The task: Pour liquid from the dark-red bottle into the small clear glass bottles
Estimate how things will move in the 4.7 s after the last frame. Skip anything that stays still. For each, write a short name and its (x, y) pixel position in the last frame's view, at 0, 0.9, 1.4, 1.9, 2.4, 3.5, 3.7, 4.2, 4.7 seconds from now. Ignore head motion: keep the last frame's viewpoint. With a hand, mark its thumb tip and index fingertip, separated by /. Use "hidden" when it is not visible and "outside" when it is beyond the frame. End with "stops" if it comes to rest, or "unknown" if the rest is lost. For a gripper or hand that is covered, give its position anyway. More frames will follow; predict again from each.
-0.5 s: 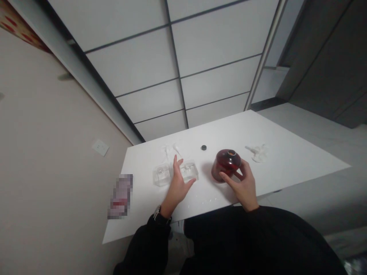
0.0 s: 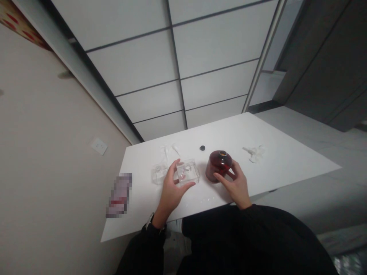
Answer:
dark-red bottle: (218, 166) (198, 180) stops
small square clear glass bottle: (187, 172) (177, 175) (177, 174) (176, 173) (175, 171) stops
left hand: (192, 181)/(180, 161) (179, 185)/(174, 160) (182, 186)/(180, 157) (182, 185)/(182, 156) (182, 183)/(183, 155) (181, 181)/(183, 154) stops
right hand: (213, 173)/(222, 158) (197, 194)/(201, 171) stops

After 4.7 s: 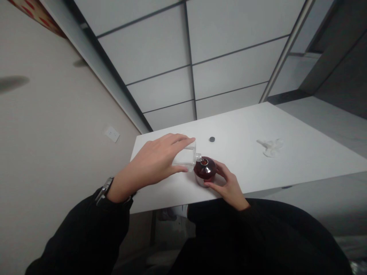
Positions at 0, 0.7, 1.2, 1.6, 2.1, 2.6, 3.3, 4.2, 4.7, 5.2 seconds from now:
small square clear glass bottle: (184, 157) (188, 156) (189, 156) (190, 156) (191, 155) (195, 156) (198, 157) (206, 160) (210, 163) (214, 165)
left hand: (186, 168)/(193, 140) (188, 167)/(197, 141) (189, 166)/(200, 143) (190, 167)/(199, 144) (190, 168)/(196, 149) (190, 166)/(199, 148) (186, 165)/(201, 149) (196, 159)/(204, 153) (206, 155)/(210, 155) (210, 155)/(210, 158)

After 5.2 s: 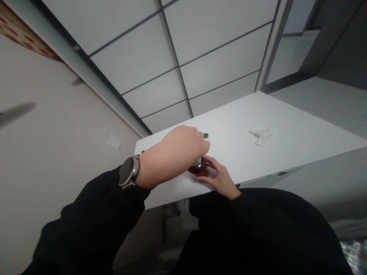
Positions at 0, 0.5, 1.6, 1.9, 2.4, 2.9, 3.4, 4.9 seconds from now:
dark-red bottle: (198, 168) (200, 168) (201, 170) (202, 170) (201, 169) (198, 165) (198, 167) (214, 159)
small square clear glass bottle: hidden hidden hidden hidden hidden hidden (162, 166) (181, 175)
small square clear glass bottle: (197, 161) hidden hidden hidden hidden (184, 153) (171, 144) (179, 157)
left hand: (192, 152)/(194, 155) (196, 153)/(196, 157) (198, 151)/(199, 158) (198, 150)/(199, 158) (199, 151)/(199, 157) (184, 165)/(193, 144) (173, 150)/(167, 130) (192, 184)/(183, 167)
right hand: (195, 178)/(199, 155) (196, 178)/(199, 156) (196, 178)/(199, 156) (195, 178)/(199, 156) (196, 178)/(199, 156) (196, 178)/(199, 156) (197, 176)/(201, 157) (207, 168)/(220, 148)

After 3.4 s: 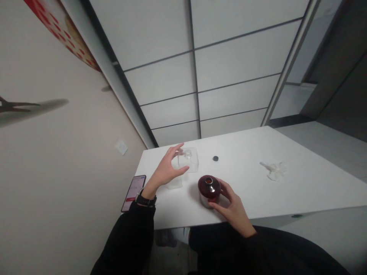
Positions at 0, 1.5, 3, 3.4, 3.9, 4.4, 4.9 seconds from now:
dark-red bottle: (209, 190) (229, 184) (224, 185) (224, 185) (225, 184) stops
small square clear glass bottle: (174, 182) (194, 196) stops
small square clear glass bottle: (188, 160) (189, 175) stops
left hand: (188, 167)/(185, 146) (200, 208)/(192, 187) (207, 211)/(196, 185) stops
right hand: (208, 201)/(213, 179) (220, 193)/(236, 174) (224, 192)/(216, 180) stops

